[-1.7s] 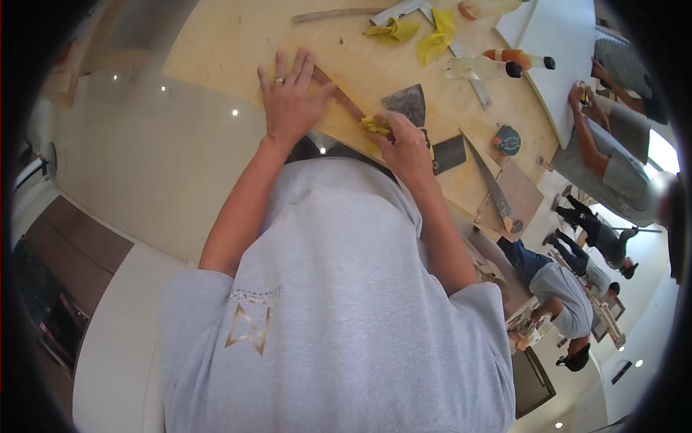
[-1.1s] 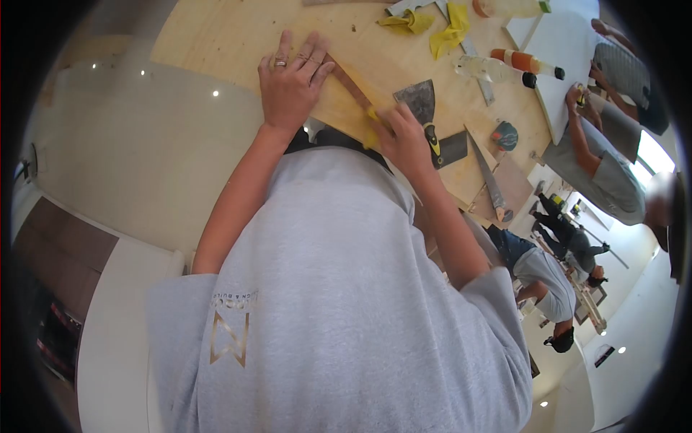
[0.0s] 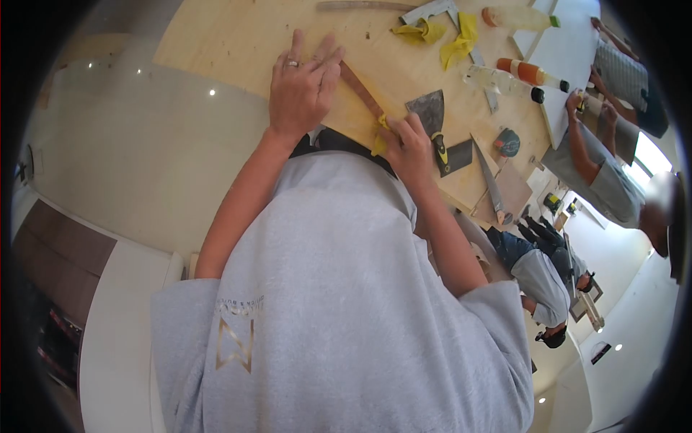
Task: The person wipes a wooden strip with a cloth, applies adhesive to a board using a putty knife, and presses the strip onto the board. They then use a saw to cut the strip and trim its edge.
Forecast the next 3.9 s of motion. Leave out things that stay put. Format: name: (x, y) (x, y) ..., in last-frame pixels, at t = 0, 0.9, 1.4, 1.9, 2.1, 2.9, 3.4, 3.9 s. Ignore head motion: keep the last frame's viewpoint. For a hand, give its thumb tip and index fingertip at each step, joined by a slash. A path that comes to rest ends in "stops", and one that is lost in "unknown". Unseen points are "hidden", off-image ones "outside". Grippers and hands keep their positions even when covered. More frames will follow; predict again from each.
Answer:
reddish-brown wooden strip: (361, 91) (385, 112) stops
small crumpled yellow cloth: (382, 132) (452, 162) (471, 191) (509, 190) (532, 192) (510, 173) (516, 175) (512, 192)
clear bottle with black cap: (502, 83) (502, 83) (502, 83) (507, 107) (512, 138) (511, 157) (502, 140) (505, 88)
left hand: (333, 69)/(342, 49) (340, 66)/(343, 44) (466, 111)/(480, 69) (498, 118)/(516, 98) (495, 137)/(524, 130) (492, 144)/(525, 149) (486, 136)/(513, 130) (501, 103)/(502, 82)
right hand: (381, 133)/(386, 122) (449, 166)/(463, 153) (482, 181)/(476, 180) (508, 189)/(516, 182) (537, 194)/(538, 182) (517, 175)/(515, 162) (523, 176)/(519, 163) (520, 188)/(514, 187)

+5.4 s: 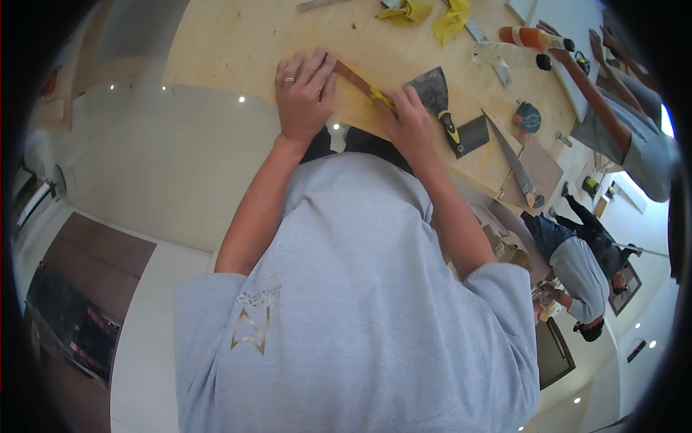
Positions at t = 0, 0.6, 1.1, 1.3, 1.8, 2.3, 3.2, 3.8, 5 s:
reddish-brown wooden strip: (358, 82) (327, 60) (322, 63) (350, 77) (354, 78) (367, 88) (367, 88) (362, 80) hidden
small crumpled yellow cloth: (381, 99) (342, 66) (328, 56) (377, 96) (383, 102) (495, 153) (490, 155) stops
putty knife with black and yellow handle: (439, 106) (439, 106) (439, 106) (439, 106) (439, 106) (439, 106) (434, 127) (386, 124) (387, 119)
left hand: (331, 75)/(334, 56) (316, 79)/(316, 45) (318, 79)/(305, 43) (317, 80)/(305, 44) (318, 77)/(312, 44) (273, 86)/(269, 97) (346, 71)/(335, 43) (381, 37)/(380, 3) unknown
right hand: (379, 104)/(384, 95) (346, 75)/(348, 64) (328, 64)/(332, 55) (373, 100)/(380, 96) (385, 116)/(389, 104) (496, 156)/(502, 149) (450, 154)/(450, 131) (408, 149)/(399, 129) (409, 145)/(401, 126)

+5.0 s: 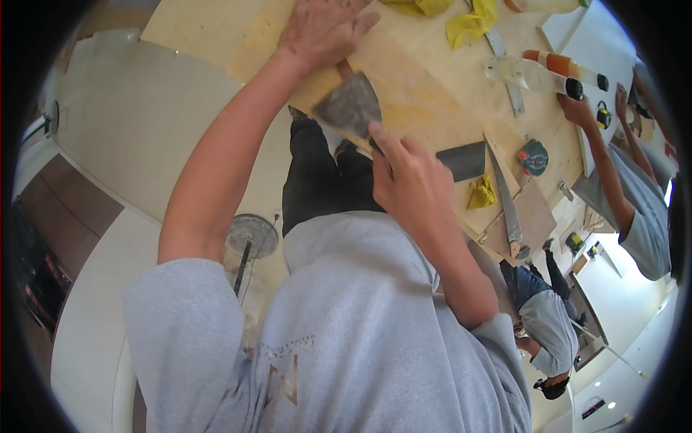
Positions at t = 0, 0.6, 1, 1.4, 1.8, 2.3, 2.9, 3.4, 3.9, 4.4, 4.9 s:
putty knife with black and yellow handle: (361, 117) (369, 129) (363, 126) (364, 117) (358, 116) (359, 111) (363, 119) (373, 138) (361, 119) (356, 114) (364, 133)
right hand: (379, 154)/(374, 127) (387, 162)/(385, 133) (385, 172)/(380, 142) (388, 159)/(381, 129) (381, 156)/(372, 128) (388, 153)/(381, 125) (388, 159)/(379, 129) (395, 178)/(390, 149) (385, 160)/(379, 129) (381, 155)/(373, 126) (386, 174)/(379, 144)

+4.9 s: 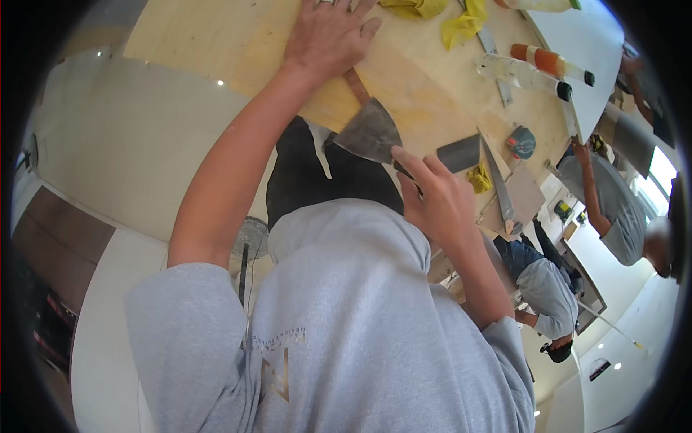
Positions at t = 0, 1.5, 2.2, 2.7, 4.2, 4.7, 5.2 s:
reddish-brown wooden strip: (351, 76) (354, 95) (352, 116) (432, 150) (326, 85) stops
putty knife with black and yellow handle: (379, 143) (438, 152) (501, 213) (468, 192) (383, 137) (384, 141) (373, 136)
left hand: (379, 21)/outside (361, 48)/(356, 41) (349, 43)/(341, 39) (452, 185)/(442, 180) (349, 17)/outside stops
right hand: (402, 179)/(394, 152) (436, 176)/(422, 168) (500, 210)/(487, 222) (475, 210)/(473, 184) (372, 124)/(373, 128) (371, 130)/(372, 133) (360, 121)/(362, 126)

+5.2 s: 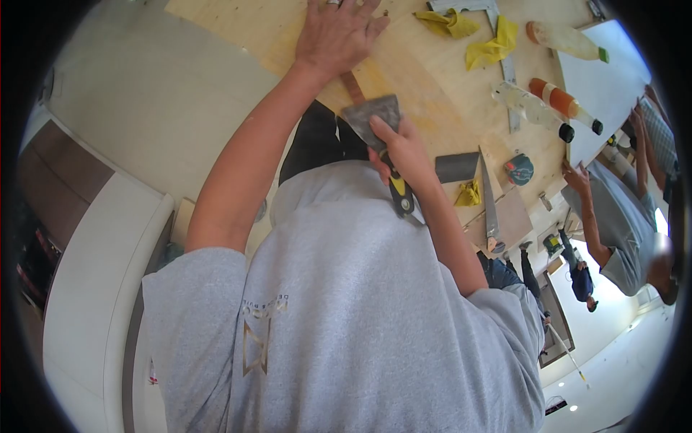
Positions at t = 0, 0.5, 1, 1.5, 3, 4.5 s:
reddish-brown wooden strip: (347, 79) (347, 77) (346, 79) (345, 75) (334, 64) (353, 91)
putty knife with black and yellow handle: (379, 134) (369, 125) (393, 145) (385, 112) (375, 120) (374, 144)
left hand: (384, 20)/outside (384, 20)/outside (384, 20)/outside (379, 19)/outside (336, 38)/outside (348, 78)/(349, 53)
right hand: (371, 119)/(373, 123) (366, 102)/(362, 124) (385, 127)/(391, 130) (371, 96)/(381, 97) (365, 98)/(368, 112) (365, 123)/(373, 135)

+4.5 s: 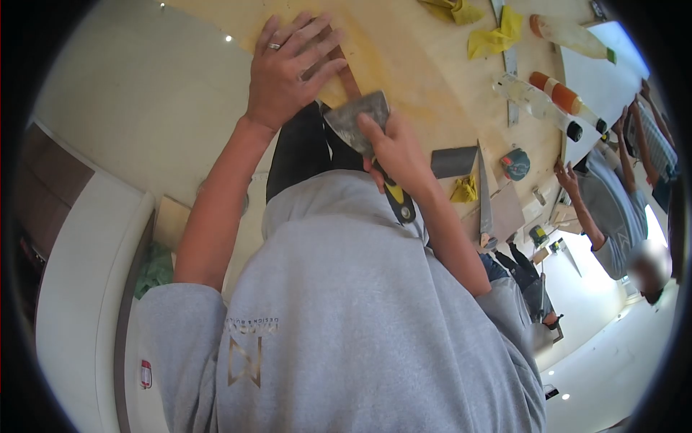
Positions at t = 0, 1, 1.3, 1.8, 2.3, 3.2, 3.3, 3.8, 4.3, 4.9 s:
reddish-brown wooden strip: (346, 76) (340, 70) (339, 68) (340, 70) (340, 70) (353, 71) (352, 69) (351, 70) (346, 64) (343, 57)
putty knife with black and yellow handle: (369, 136) (366, 133) (365, 124) (373, 135) (370, 125) (413, 134) (403, 115) (397, 121) (383, 114) (371, 99)
right hand: (359, 113)/(366, 126) (360, 107)/(365, 126) (356, 100)/(365, 121) (360, 109)/(381, 129) (355, 107)/(378, 124) (409, 118)/(404, 129) (398, 100)/(394, 112) (391, 101)/(387, 110) (384, 105)/(378, 112) (369, 96)/(365, 106)

